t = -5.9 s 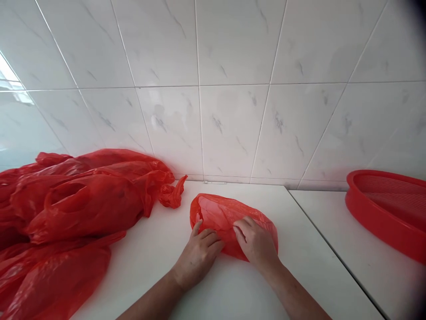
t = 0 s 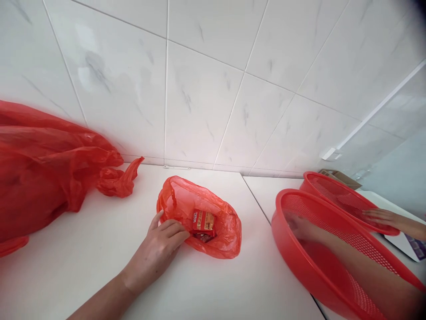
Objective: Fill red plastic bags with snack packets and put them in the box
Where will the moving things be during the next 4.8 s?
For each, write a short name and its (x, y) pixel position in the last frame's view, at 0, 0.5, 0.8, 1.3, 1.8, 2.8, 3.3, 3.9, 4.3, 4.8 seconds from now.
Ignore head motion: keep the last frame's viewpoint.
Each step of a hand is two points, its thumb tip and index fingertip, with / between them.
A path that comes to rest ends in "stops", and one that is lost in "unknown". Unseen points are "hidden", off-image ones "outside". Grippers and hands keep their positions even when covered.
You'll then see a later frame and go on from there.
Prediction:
red plastic bag: (200, 217) (200, 217) (200, 217) (200, 219) (201, 216) (201, 217) (212, 203) (202, 201) (209, 199) (209, 211)
small red snack packets: hidden hidden hidden (235, 226) (191, 202) (191, 202) hidden hidden hidden hidden
left hand: (178, 236)/(191, 240) (180, 235)/(191, 239) (180, 235)/(191, 239) (178, 237)/(189, 242) (186, 241)/(187, 236) (144, 196)/(143, 205) (145, 137)/(138, 148) (197, 166)/(196, 166) (199, 169)/(199, 164) (186, 173)/(192, 177)

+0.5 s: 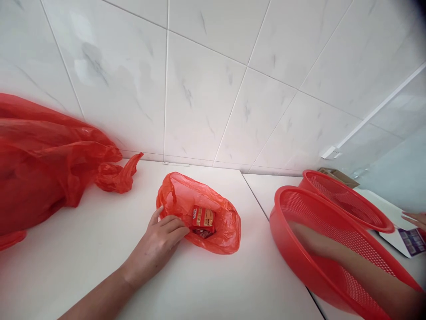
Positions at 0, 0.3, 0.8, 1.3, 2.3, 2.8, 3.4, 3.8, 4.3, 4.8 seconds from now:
red plastic bag: (200, 213) (199, 213) (200, 215) (201, 212) (201, 213) (213, 199) (202, 197) (210, 195) (209, 207) (207, 213)
small red snack packets: hidden hidden (235, 223) (191, 198) (191, 198) hidden hidden hidden hidden hidden
left hand: (179, 231)/(190, 235) (179, 231)/(191, 235) (177, 233)/(188, 238) (186, 237)/(187, 232) (143, 192)/(142, 201) (145, 130)/(137, 142) (197, 161)/(197, 161) (199, 165)/(200, 159) (187, 169)/(193, 173) (192, 178)/(191, 182)

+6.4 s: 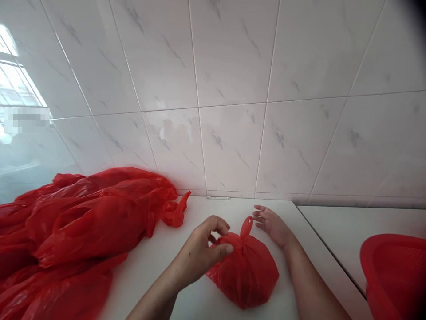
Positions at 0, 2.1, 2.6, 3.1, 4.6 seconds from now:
crumpled red plastic bag: (174, 212) (174, 212) (184, 210) (221, 217) (232, 229)
right hand: (260, 213)/(256, 209) (259, 216)/(258, 212) (248, 216)/(248, 217) (231, 229)/(228, 229) (212, 236)/(212, 244)

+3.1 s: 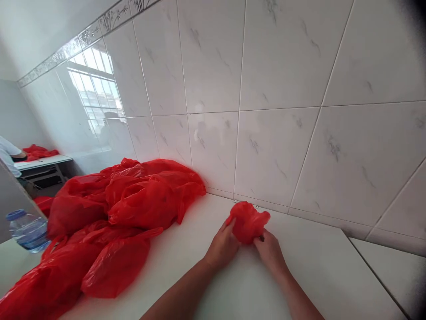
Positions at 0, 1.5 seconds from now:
crumpled red plastic bag: (248, 222) (261, 237)
right hand: (257, 238)/(254, 237) (237, 239)/(237, 247)

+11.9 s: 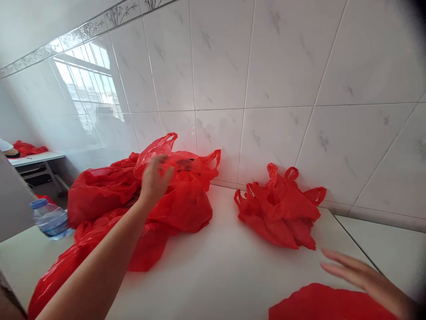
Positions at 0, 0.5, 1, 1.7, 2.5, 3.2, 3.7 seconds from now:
crumpled red plastic bag: (313, 304) (312, 310) (310, 316) (291, 283) (304, 302) (291, 282) (314, 264)
left hand: (171, 168)/(166, 157) (195, 215)/(205, 197) (238, 246)/(245, 229) (314, 259)/(318, 245) (299, 276)/(298, 256) unknown

